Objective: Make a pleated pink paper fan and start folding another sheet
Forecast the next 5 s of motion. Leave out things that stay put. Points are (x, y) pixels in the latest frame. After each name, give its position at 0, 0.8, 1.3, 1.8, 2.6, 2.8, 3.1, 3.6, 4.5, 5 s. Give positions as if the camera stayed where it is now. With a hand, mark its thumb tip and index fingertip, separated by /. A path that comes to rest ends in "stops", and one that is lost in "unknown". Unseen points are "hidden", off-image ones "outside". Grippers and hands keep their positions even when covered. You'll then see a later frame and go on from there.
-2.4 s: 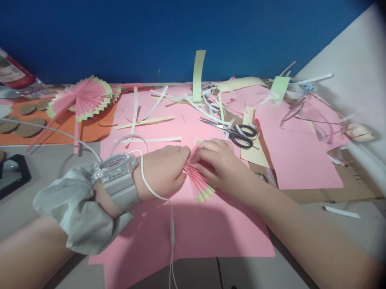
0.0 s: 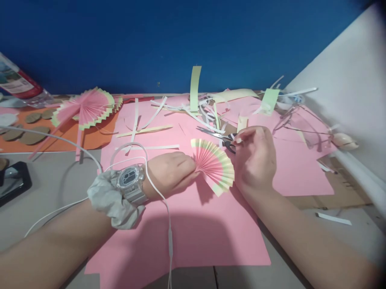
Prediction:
pleated pink paper fan with yellow-green rim: (213, 165) (222, 155) (212, 146) (212, 147) (217, 163) (215, 157) (209, 150) (205, 144) (197, 136) (192, 131)
left hand: (202, 172)/(191, 175) (203, 165)/(194, 165) (201, 162)/(191, 165) (205, 168)/(190, 172) (198, 169)/(190, 180) (196, 163)/(191, 172) (191, 160)/(185, 168) (188, 157)/(185, 165) (185, 150)/(183, 158) (182, 149)/(181, 156)

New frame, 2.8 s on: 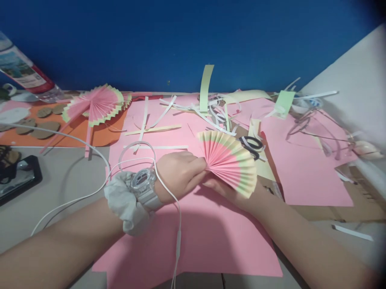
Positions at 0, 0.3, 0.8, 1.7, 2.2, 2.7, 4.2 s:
pleated pink paper fan with yellow-green rim: (229, 161) (222, 153) (218, 148) (210, 138) (204, 133) (203, 133) (209, 149)
left hand: (208, 167)/(201, 175) (202, 163)/(195, 171) (199, 160)/(194, 167) (196, 152)/(193, 160) (193, 151)/(190, 158) (191, 149)/(187, 156) (201, 140)/(197, 153)
right hand: (201, 183)/(203, 177) (211, 169)/(201, 163) (208, 177)/(209, 176) (213, 164)/(213, 180) (217, 158)/(226, 160) (219, 158)/(224, 169) (224, 147)/(226, 161)

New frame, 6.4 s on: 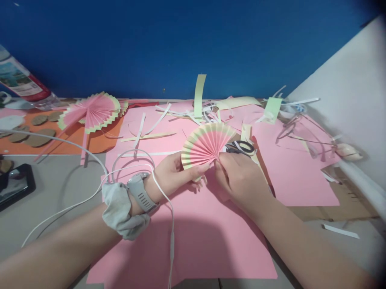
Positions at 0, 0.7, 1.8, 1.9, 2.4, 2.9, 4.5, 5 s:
pleated pink paper fan with yellow-green rim: (206, 144) (205, 144) (204, 143) (202, 145) (206, 148) (209, 134) (153, 108) (153, 108)
white cable: (173, 244) (173, 244) (173, 244) (173, 244) (173, 244) (173, 244) (173, 244) (171, 209)
left hand: (213, 165)/(205, 174) (195, 146)/(191, 149) (183, 135)/(178, 135) (185, 136)/(178, 133) (187, 141)/(177, 127) (181, 130)/(185, 137) (215, 204)/(219, 198) unknown
right hand: (216, 163)/(216, 171) (216, 164)/(217, 173) (235, 141)/(232, 146) (231, 143)/(227, 146) (212, 140)/(207, 136) (218, 125)/(218, 130) (136, 164)/(164, 169) (132, 185)/(149, 191)

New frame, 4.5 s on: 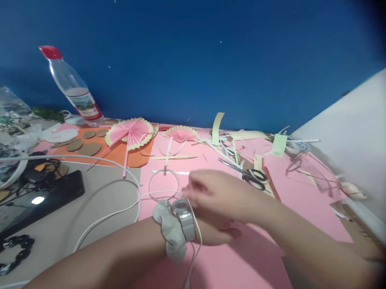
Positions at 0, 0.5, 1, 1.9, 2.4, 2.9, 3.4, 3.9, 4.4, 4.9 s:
creased pink paper sheet: (306, 201) (306, 201) (306, 201) (308, 185) (324, 175) (337, 140) (226, 191) (280, 182) (327, 173) (336, 211)
white cable: (198, 249) (199, 225) (157, 214) (87, 196) stops
right hand: (185, 183)/(201, 188) (181, 199)/(191, 206) unknown

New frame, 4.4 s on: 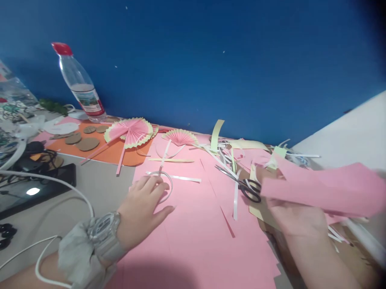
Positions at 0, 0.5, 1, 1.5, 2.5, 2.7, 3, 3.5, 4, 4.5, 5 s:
pleated pink paper fan with yellow-green rim: (180, 137) (180, 137) (180, 137) (180, 137) (180, 137) (178, 138) (183, 127) (196, 214) (193, 192) (193, 190) (196, 192)
creased pink paper sheet: (323, 189) (308, 227) stops
thin pale wooden stick: (172, 161) (172, 161) (172, 161) (172, 161) (193, 133) (194, 135) (196, 139) (199, 145) stops
left hand: (171, 203)/(169, 193) (164, 190)/(172, 185) (174, 206)/(180, 188) (167, 195)/(174, 180) (178, 208)/(176, 184) (179, 210)/(175, 185) (180, 211)/(176, 186) (184, 218)/(174, 197) (179, 195)/(163, 204) stops
right hand: (302, 182)/(269, 165) (233, 198)/(225, 183) (250, 194)/(236, 182) (210, 253)/(200, 197) (196, 131)/(198, 131) (188, 130)/(191, 131) (192, 120)/(195, 123) (202, 199)/(208, 199) (214, 196)/(215, 198) (214, 195)/(217, 199) (220, 193)/(220, 196)

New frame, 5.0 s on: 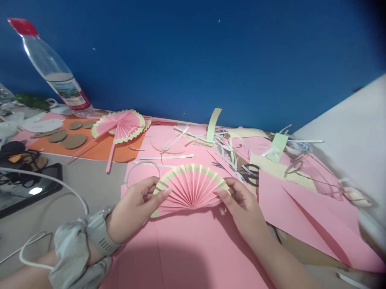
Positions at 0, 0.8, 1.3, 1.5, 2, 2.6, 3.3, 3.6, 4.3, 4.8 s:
pleated pink paper fan with yellow-green rim: (191, 187) (196, 187) (197, 187) (197, 187) (198, 211) (200, 219) (199, 213) (199, 212) (191, 213) (184, 217)
left hand: (170, 190)/(157, 200) (164, 186)/(161, 200) (165, 186)/(164, 200) (164, 185)/(165, 197) (173, 194)/(169, 198) (180, 208)/(175, 208) (174, 195)/(172, 192) (173, 193)/(172, 191) (174, 194)/(168, 206) (167, 186)/(162, 199)
right hand: (216, 187)/(217, 190) (226, 182)/(226, 194) (227, 181)/(227, 193) (227, 182)/(227, 193) (239, 184)/(230, 200) (207, 198)/(214, 210) (212, 189)/(219, 205) (212, 189)/(221, 205) (210, 192)/(218, 207) (200, 205)/(213, 213)

